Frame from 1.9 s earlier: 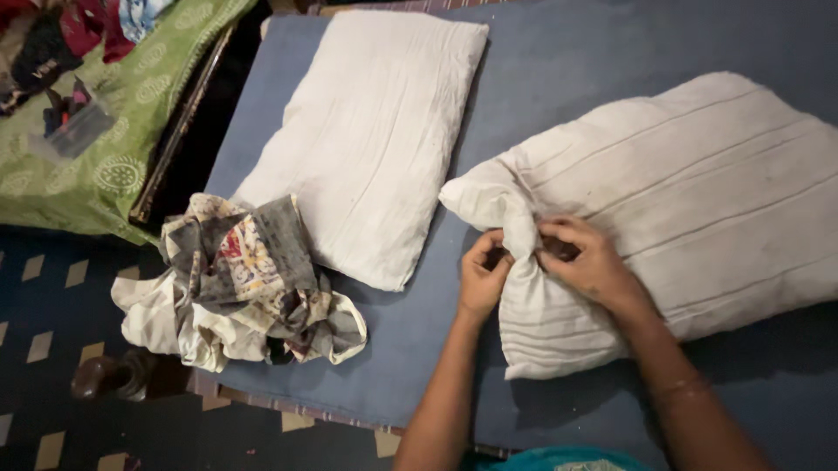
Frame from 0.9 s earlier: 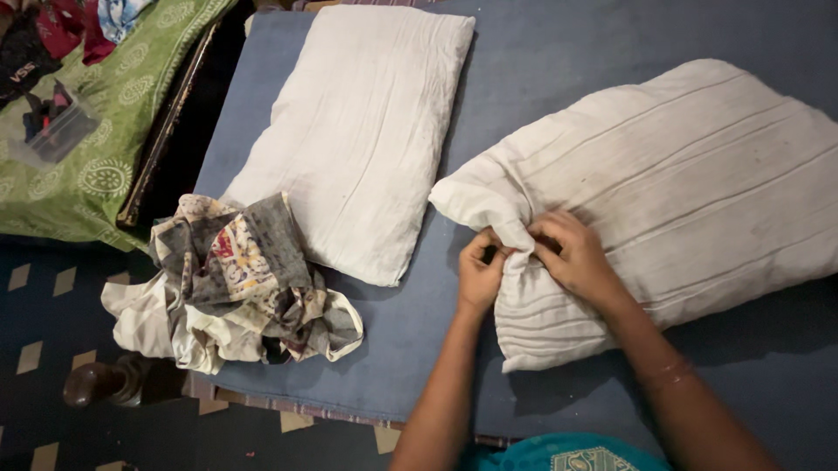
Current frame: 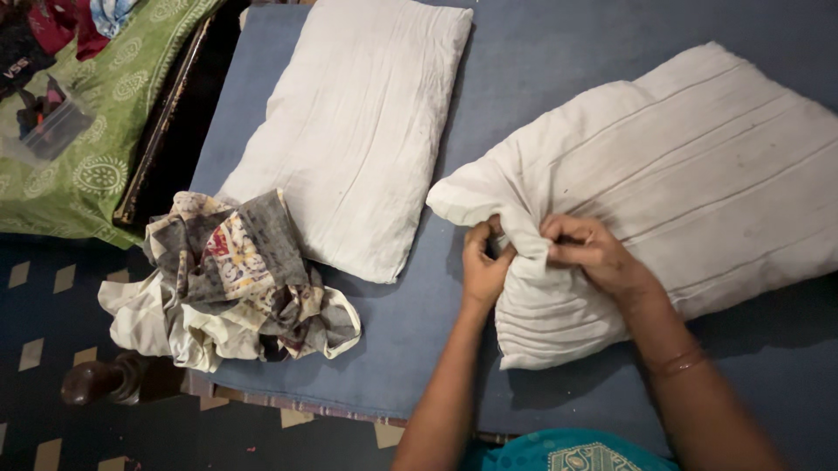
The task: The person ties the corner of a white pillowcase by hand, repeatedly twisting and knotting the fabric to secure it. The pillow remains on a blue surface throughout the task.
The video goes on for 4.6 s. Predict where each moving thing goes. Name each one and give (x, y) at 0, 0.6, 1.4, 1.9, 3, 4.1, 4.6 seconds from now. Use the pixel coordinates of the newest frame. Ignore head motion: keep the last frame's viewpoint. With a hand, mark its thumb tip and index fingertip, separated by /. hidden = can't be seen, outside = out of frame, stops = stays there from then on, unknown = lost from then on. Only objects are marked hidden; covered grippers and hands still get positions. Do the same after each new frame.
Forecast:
left hand: (514, 246)/(497, 228) (481, 232)/(474, 223) (494, 237)/(496, 216) (501, 238)/(496, 219) (495, 247)/(492, 240) (513, 249)/(510, 241) (516, 259)/(518, 246)
right hand: (545, 252)/(545, 254) (529, 261)/(530, 252) (529, 237)/(531, 232) (527, 246)/(526, 241) (513, 250)/(514, 220) (550, 215)/(559, 206) (549, 226)/(552, 212)

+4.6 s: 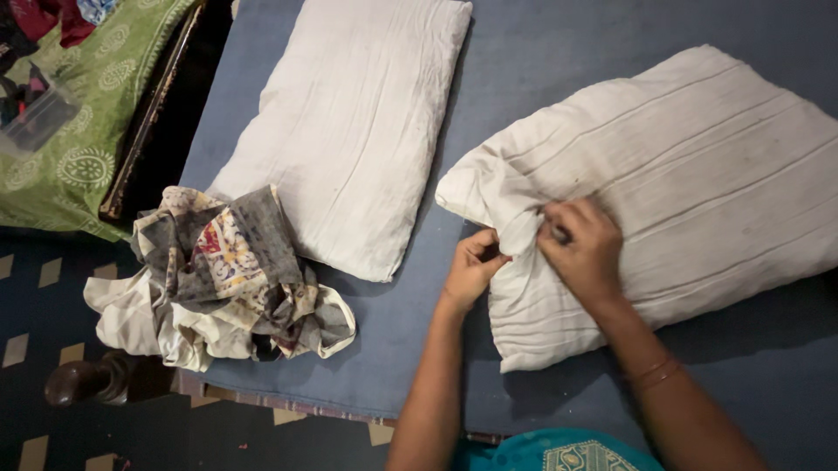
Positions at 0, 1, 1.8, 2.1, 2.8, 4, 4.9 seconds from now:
left hand: (512, 259)/(514, 247) (516, 261)/(512, 255) (501, 239)/(500, 232) (508, 255)/(510, 241) (487, 236)/(488, 246) (519, 245)/(522, 242) (511, 239)/(508, 230)
right hand: (546, 227)/(549, 213) (544, 235)/(548, 220) (556, 215)/(561, 201) (542, 231)/(544, 215) (564, 212)/(568, 197) (559, 221)/(561, 205) (555, 218)/(564, 191)

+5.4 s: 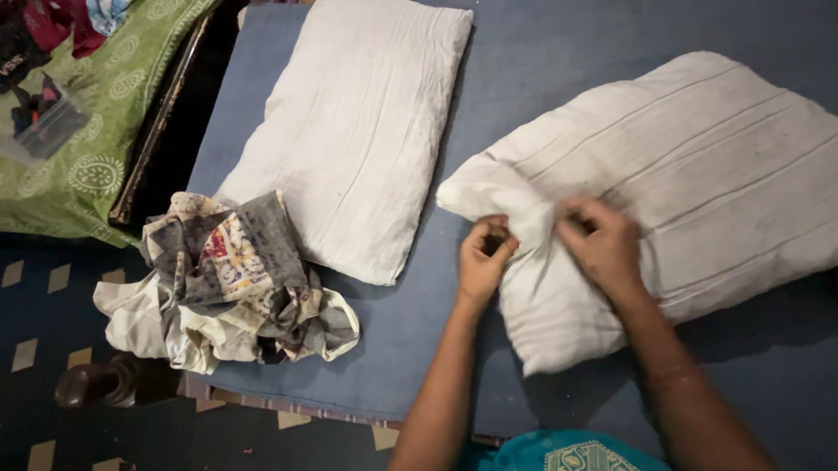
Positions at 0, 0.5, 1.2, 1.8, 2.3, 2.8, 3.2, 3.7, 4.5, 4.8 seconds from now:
left hand: (516, 242)/(510, 229) (529, 257)/(531, 247) (520, 245)/(516, 244) (529, 264)/(531, 255) (518, 244)/(514, 240) (522, 245)/(521, 238) (523, 245)/(513, 246) (524, 253)/(519, 234) (509, 256)/(509, 239) (495, 245)/(487, 229)
right hand: (560, 225)/(565, 207) (568, 227)/(573, 210) (562, 229)/(572, 207) (559, 236)/(562, 210) (557, 209)/(570, 188) (544, 235)/(556, 211) (541, 246)/(546, 224) (540, 247)/(548, 221) (539, 249)/(537, 239) (553, 260)/(553, 254)

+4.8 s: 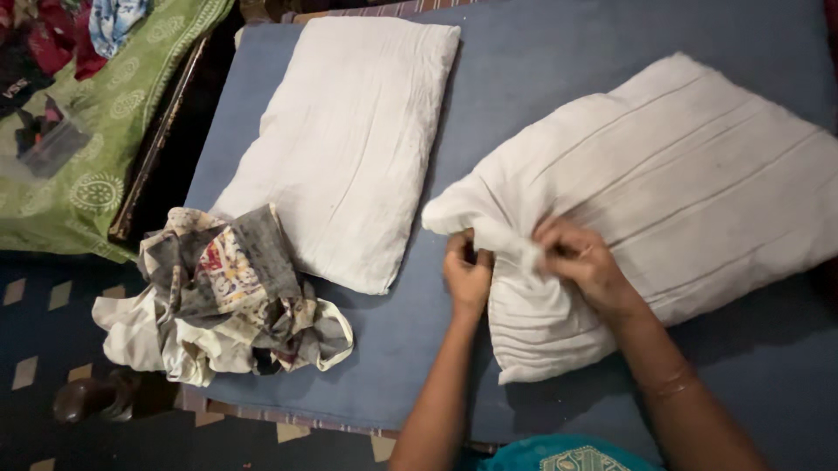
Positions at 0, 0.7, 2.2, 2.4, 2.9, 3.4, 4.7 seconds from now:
white pillow with thin dark stripes: (638, 209) (634, 214) (635, 188) (640, 188) (635, 192) (642, 197) (641, 197)
left hand: (485, 250)/(478, 235) (484, 261)/(482, 268) (522, 216)/(510, 207) (533, 215)/(523, 204) (517, 220)/(520, 214) (536, 239)/(521, 228) (530, 233)/(512, 239)
right hand: (540, 264)/(540, 258) (508, 272)/(512, 255) (548, 184)/(555, 180) (552, 211)/(548, 200) (554, 205)/(558, 201) (556, 239)/(543, 226) (546, 237)/(552, 216)

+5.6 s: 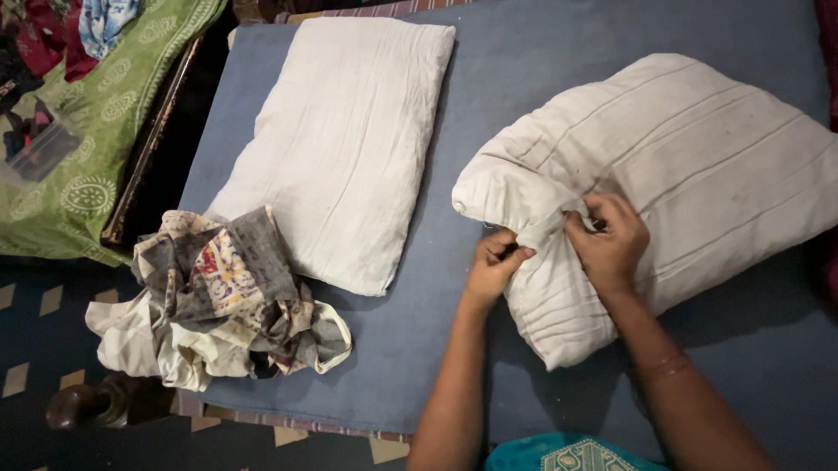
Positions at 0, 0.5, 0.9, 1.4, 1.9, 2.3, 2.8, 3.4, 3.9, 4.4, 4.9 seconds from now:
left hand: (531, 254)/(518, 257) (524, 244)/(516, 243) (518, 243)/(511, 240) (524, 241)/(513, 224) (527, 258)/(529, 250) (522, 242)/(517, 236) (525, 243)/(516, 246) (519, 237)/(513, 232) (532, 243)/(513, 235) (532, 250)/(540, 240) (523, 236)/(522, 230)
right hand: (575, 211)/(586, 201) (563, 228)/(580, 227) (535, 249)/(548, 230) (566, 227)/(568, 215) (582, 211)/(594, 197) (544, 251)/(548, 232) (577, 200)/(591, 191) (569, 218)/(576, 208) (560, 230)/(562, 223) (572, 219)/(583, 207) (574, 219)/(584, 205)

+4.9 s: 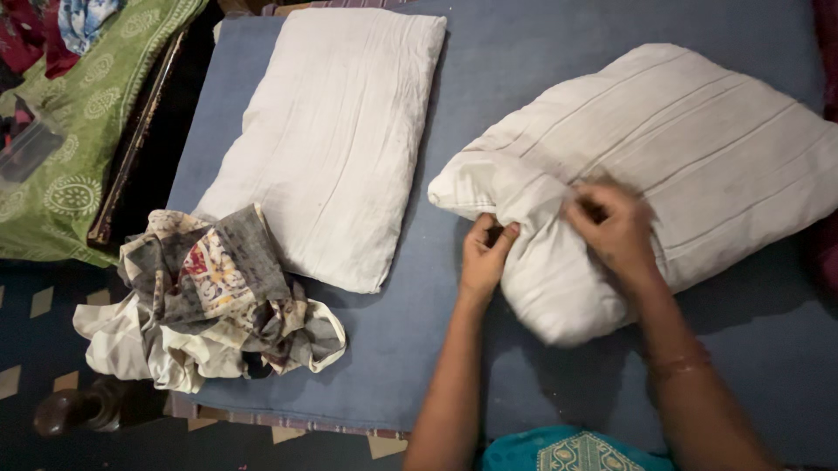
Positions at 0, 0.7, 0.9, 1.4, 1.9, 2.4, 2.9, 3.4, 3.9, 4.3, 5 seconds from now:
left hand: (517, 228)/(515, 222) (517, 225)/(511, 234) (524, 229)/(522, 241) (529, 250)/(513, 247) (521, 238)/(517, 223) (520, 239)/(523, 224) (523, 243)/(524, 230) (499, 232)/(495, 219) (505, 234)/(504, 218) (504, 229)/(500, 218) (518, 242)/(523, 232)
right hand: (567, 210)/(577, 196) (538, 248)/(544, 218) (535, 233)/(557, 217) (547, 253)/(551, 228) (540, 232)/(545, 211) (542, 230)/(534, 218) (549, 231)/(549, 221) (546, 254)/(528, 239) (530, 235)/(527, 218) (523, 219)/(524, 205) (547, 209)/(554, 190)

